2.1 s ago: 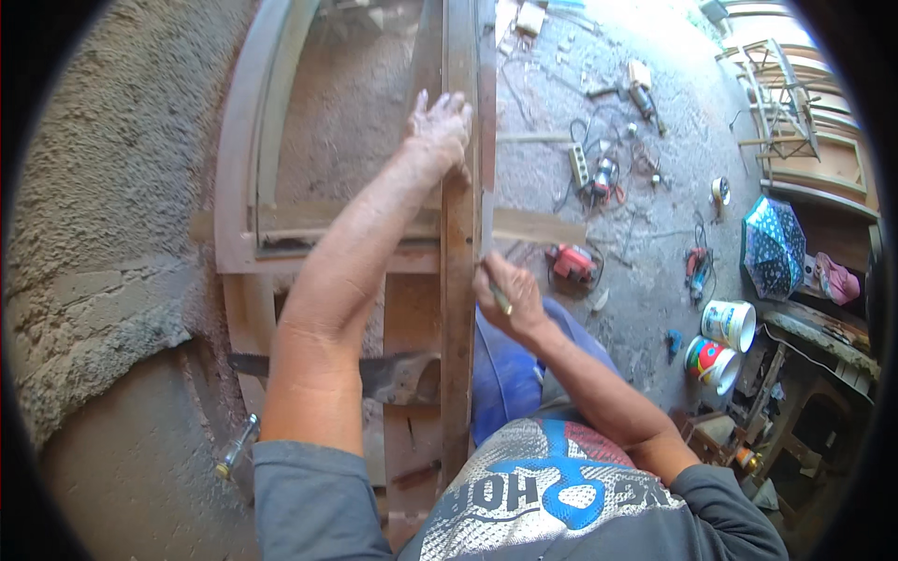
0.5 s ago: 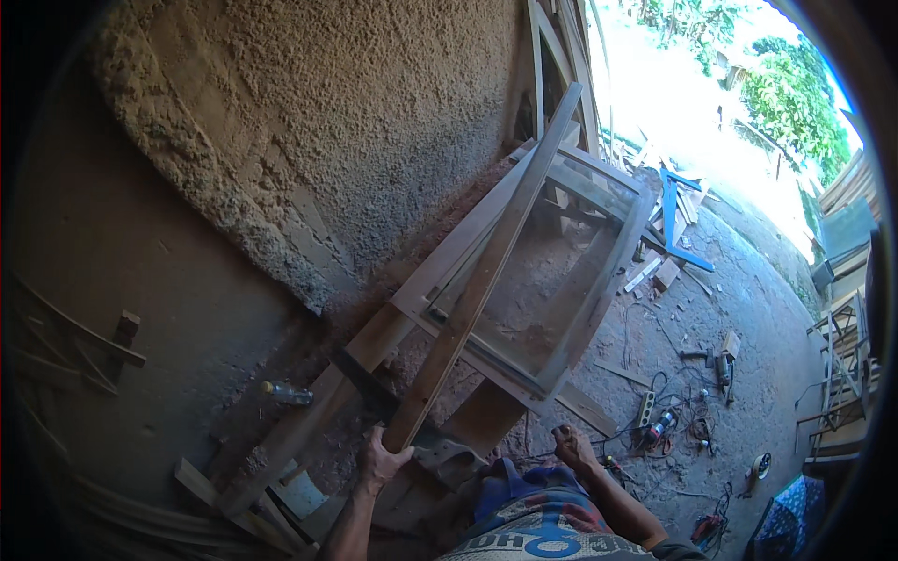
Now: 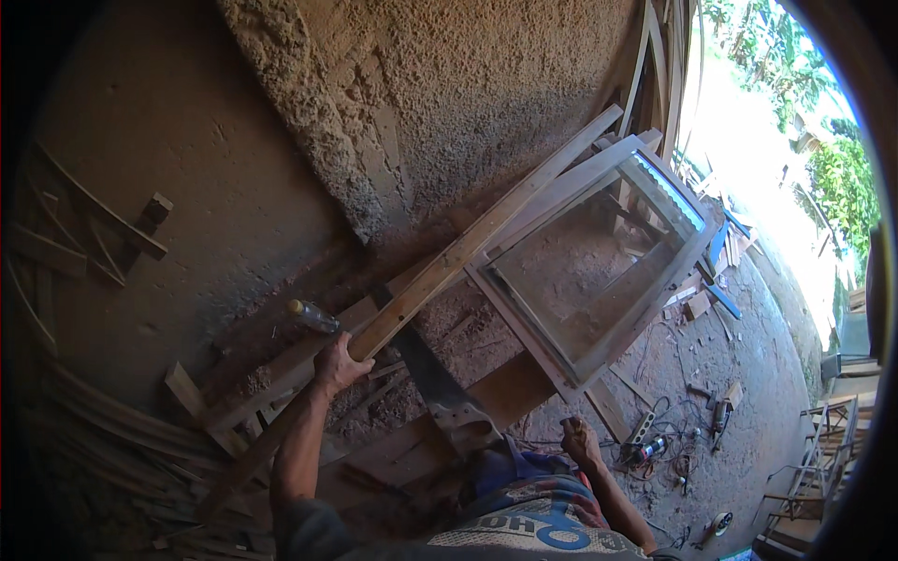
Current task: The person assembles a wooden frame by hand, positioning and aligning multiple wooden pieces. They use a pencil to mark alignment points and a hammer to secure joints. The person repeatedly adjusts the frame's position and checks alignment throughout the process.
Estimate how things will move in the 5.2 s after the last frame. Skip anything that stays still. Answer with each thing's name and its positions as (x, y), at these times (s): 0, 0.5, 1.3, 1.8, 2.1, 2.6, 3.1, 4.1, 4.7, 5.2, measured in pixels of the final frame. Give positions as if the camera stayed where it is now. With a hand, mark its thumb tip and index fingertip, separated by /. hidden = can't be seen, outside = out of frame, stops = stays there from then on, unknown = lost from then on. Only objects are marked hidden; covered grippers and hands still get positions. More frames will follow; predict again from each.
long wooden straightedge: (418, 292) (455, 287) (615, 288) (661, 245) (685, 228) (759, 182) (775, 122) (746, 76) (744, 85) (740, 125)
pencil-like scoring tool: (570, 426) (560, 426) (626, 444) (691, 327) (690, 244) hidden hidden hidden hidden hidden
left hand: (373, 362)/(353, 338) (383, 390)/(363, 372) (507, 396)/(487, 377) (560, 340)/(559, 310) (620, 300)/(631, 268) (703, 191)/(723, 164) (748, 194)/(757, 168) (721, 279)/(712, 256) (699, 311)/(678, 309) (698, 319)/(679, 309)
right hand: (567, 426)/(563, 427) (557, 423)/(557, 425) (623, 448)/(623, 443) (695, 325)/(698, 303) (693, 243)/(691, 210) (723, 186)/(722, 177) (736, 132)/(737, 128) (716, 99)/(716, 99) (701, 95)/(700, 89) (698, 175)/(692, 170)

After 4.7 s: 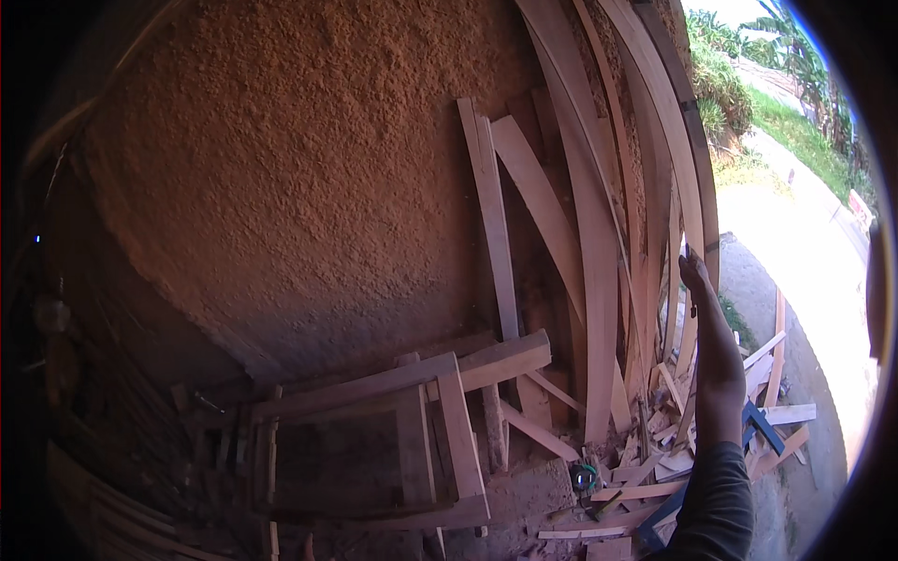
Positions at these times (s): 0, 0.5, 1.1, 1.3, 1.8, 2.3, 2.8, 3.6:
long wooden straightedge: (709, 231) (502, 393) stops
clear glass pane: (351, 460) (351, 460) (351, 460) (351, 460) (351, 460) (350, 475) (350, 473) (351, 481)
left hand: outside/(303, 544) outside/(338, 555) outside (353, 560)/(347, 552) (312, 543)/(315, 543) (287, 545)/(288, 543) (254, 486)/(242, 483) (250, 489)/(241, 490)
right hand: (665, 261)/(669, 248) (576, 421)/(570, 412) (525, 509)/(515, 499) (531, 504)/(522, 485) (443, 477)/(444, 462) (467, 448)/(469, 443) (477, 440)/(480, 441) (472, 463)/(480, 466)

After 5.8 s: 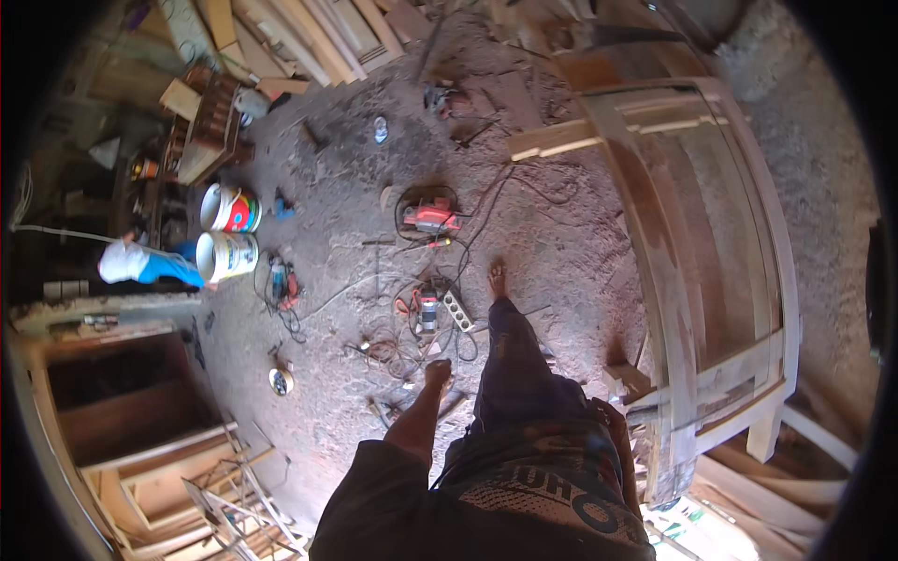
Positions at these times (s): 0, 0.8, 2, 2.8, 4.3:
metal pliers: hidden hidden (530, 5) hidden (616, 432)
left hand: (454, 358)/(453, 361) (466, 391)/(470, 395) (483, 79)/(485, 85) (493, 20)/(493, 26) (646, 406)/(643, 408)
right hand: (588, 420)/(585, 423) (575, 381)/(575, 388) (569, 333)/(569, 338) (517, 335)/(518, 337) (595, 435)/(599, 432)

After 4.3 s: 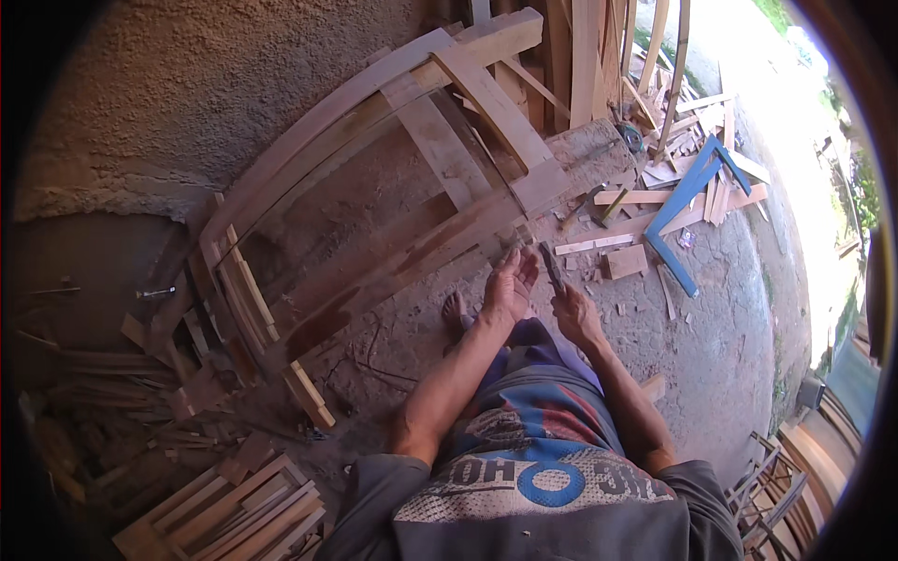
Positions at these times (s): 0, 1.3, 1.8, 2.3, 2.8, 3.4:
metal pliers: (553, 271) (543, 261) (543, 261) (543, 261) (538, 273) (497, 295)
left hand: (513, 251)/(518, 248) (513, 240)/(519, 234) (514, 240)/(520, 234) (514, 242)/(519, 235) (470, 275)/(476, 267) (455, 283)/(458, 277)
right hand: (559, 298)/(556, 290) (550, 291)/(550, 273) (550, 290)/(549, 270) (551, 288)/(551, 267) (545, 300)/(547, 281) (509, 320)/(507, 302)

